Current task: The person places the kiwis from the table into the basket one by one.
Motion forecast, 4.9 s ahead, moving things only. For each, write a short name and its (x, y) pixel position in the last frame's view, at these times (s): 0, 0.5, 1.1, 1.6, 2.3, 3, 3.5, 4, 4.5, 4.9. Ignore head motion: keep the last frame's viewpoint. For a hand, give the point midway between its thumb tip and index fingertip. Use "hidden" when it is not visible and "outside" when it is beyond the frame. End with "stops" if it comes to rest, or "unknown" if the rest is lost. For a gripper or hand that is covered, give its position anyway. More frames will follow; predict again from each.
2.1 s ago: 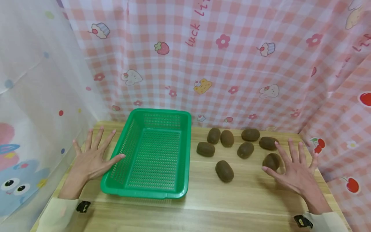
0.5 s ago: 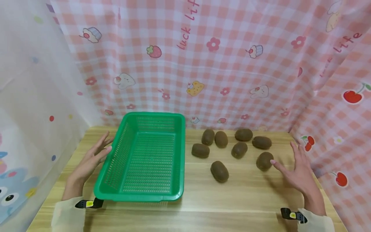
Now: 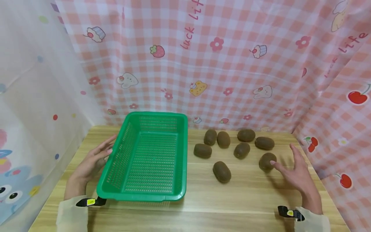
brown kiwi: (267, 162) (267, 162) (267, 162) (267, 162) (267, 163) (269, 159) (262, 155) (251, 155) (241, 155) (235, 158)
right hand: (277, 150) (271, 153) (264, 159) (262, 157) (261, 159) (263, 154) (256, 151) (246, 151) (236, 152) (230, 154)

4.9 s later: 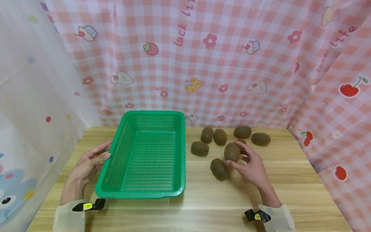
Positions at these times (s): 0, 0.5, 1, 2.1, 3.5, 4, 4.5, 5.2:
brown kiwi: (232, 153) (223, 151) (213, 148) (193, 136) (178, 130) (175, 133) (173, 134) (141, 132)
right hand: (227, 149) (220, 149) (209, 145) (190, 134) (176, 130) (172, 132) stops

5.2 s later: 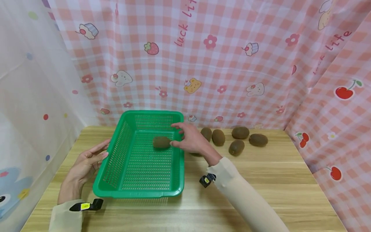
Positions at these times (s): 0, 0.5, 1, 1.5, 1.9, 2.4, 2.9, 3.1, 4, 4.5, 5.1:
right hand: (171, 133) (173, 132) (178, 133) (186, 135) (190, 140) (195, 144) (203, 148) (207, 150) (213, 158) (213, 164) (213, 163)

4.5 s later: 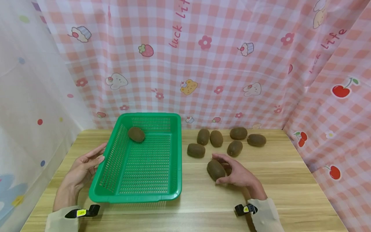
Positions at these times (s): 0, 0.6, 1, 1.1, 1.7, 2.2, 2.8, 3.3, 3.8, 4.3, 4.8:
brown kiwi: (216, 171) (215, 169) (216, 167) (216, 166) (217, 161) (211, 160) (204, 161) (199, 155) (196, 151) (193, 144) (189, 136)
right hand: (212, 165) (212, 165) (212, 162) (213, 161) (212, 157) (207, 157) (200, 157) (196, 152) (193, 147) (190, 141) (186, 134)

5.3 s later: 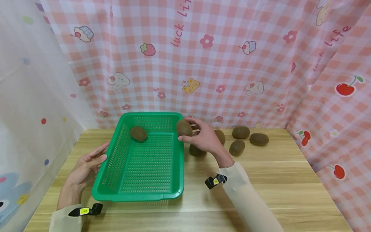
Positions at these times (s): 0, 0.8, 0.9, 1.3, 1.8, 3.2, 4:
brown kiwi: (184, 130) (176, 127) (176, 128) (173, 129) (171, 131) (164, 176) (164, 176)
right hand: (182, 127) (173, 126) (172, 127) (170, 128) (169, 129) (173, 130) (188, 131)

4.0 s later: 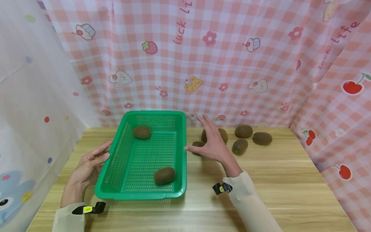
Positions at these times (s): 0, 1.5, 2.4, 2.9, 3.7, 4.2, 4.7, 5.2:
brown kiwi: (240, 146) (240, 146) (240, 146) (240, 146) (241, 145) (235, 143) (229, 143) (220, 142)
right hand: (190, 130) (228, 131) (235, 138) (235, 141) (236, 140) (230, 139) (224, 139) (216, 140)

